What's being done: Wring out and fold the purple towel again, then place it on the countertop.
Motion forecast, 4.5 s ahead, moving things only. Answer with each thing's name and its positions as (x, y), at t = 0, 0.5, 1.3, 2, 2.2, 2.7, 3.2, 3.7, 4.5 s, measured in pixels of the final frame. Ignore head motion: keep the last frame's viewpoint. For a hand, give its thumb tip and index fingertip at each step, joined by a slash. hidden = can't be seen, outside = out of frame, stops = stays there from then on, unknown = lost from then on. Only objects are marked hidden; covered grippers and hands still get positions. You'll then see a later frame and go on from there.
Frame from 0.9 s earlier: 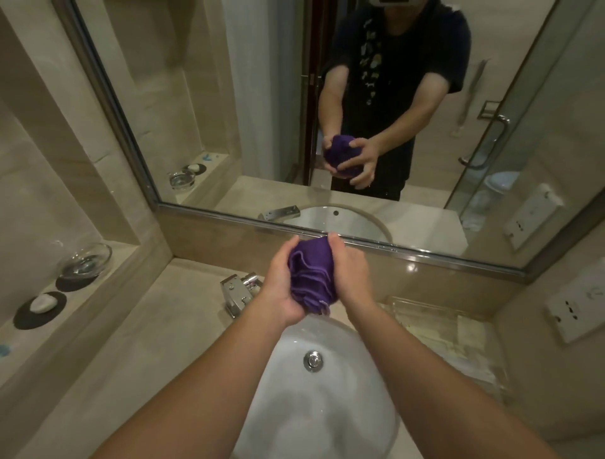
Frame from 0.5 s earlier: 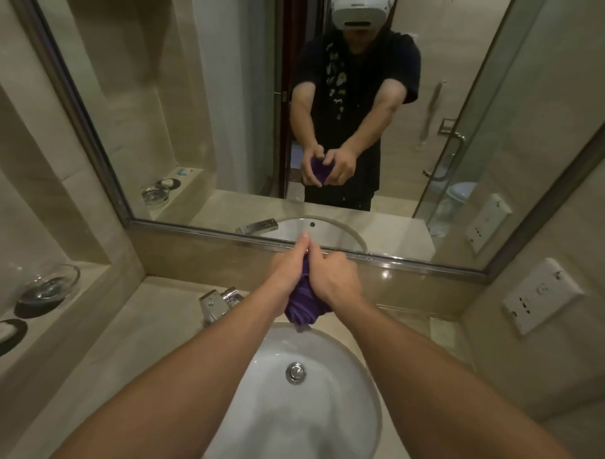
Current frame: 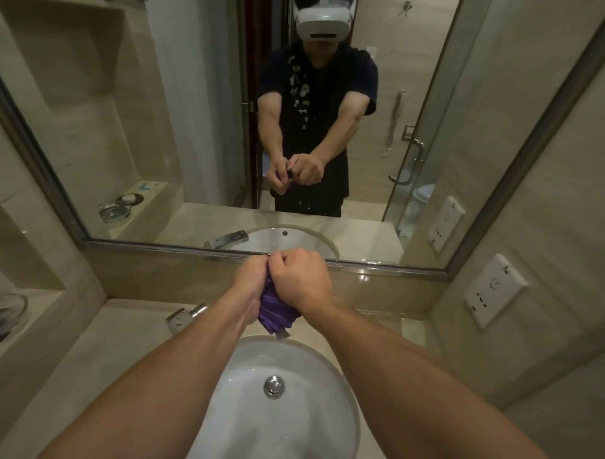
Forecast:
purple towel: (276, 305) (314, 284) (429, 289) (460, 296) (493, 293) (491, 288) (494, 313) (440, 346) (401, 338)
left hand: (277, 265)/(284, 271) (315, 243)/(310, 246) (385, 255)/(383, 242) (405, 263)/(425, 216) (473, 221)/(461, 211) (477, 198)/(481, 202) (439, 261)/(436, 262) (401, 310)/(396, 313) (381, 365)/(377, 360)
right hand: (276, 250)/(272, 277) (328, 252)/(334, 255) (467, 272)/(465, 264) (439, 238)/(432, 235) (442, 218)/(427, 214) (502, 280)/(487, 263) (520, 279)/(517, 280) (472, 326)/(470, 327) (422, 371)/(419, 364)

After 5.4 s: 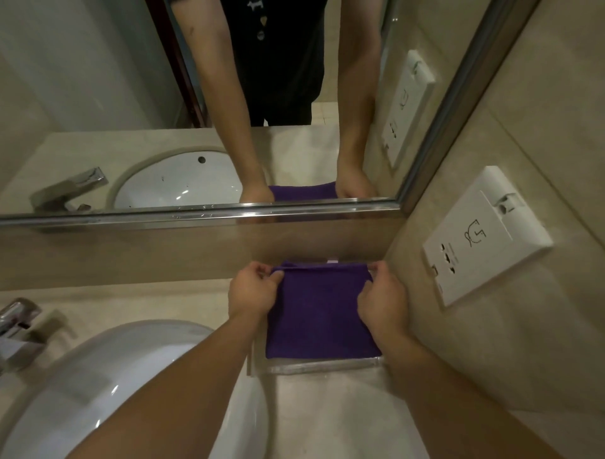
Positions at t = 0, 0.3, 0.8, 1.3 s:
left hand: (279, 270)/(273, 273) (297, 286)/(287, 261) (317, 310)/(308, 273) (318, 308)/(308, 271)
right hand: (372, 281)/(372, 265) (335, 299)/(344, 271) (327, 309)/(338, 277) (328, 306)/(339, 276)

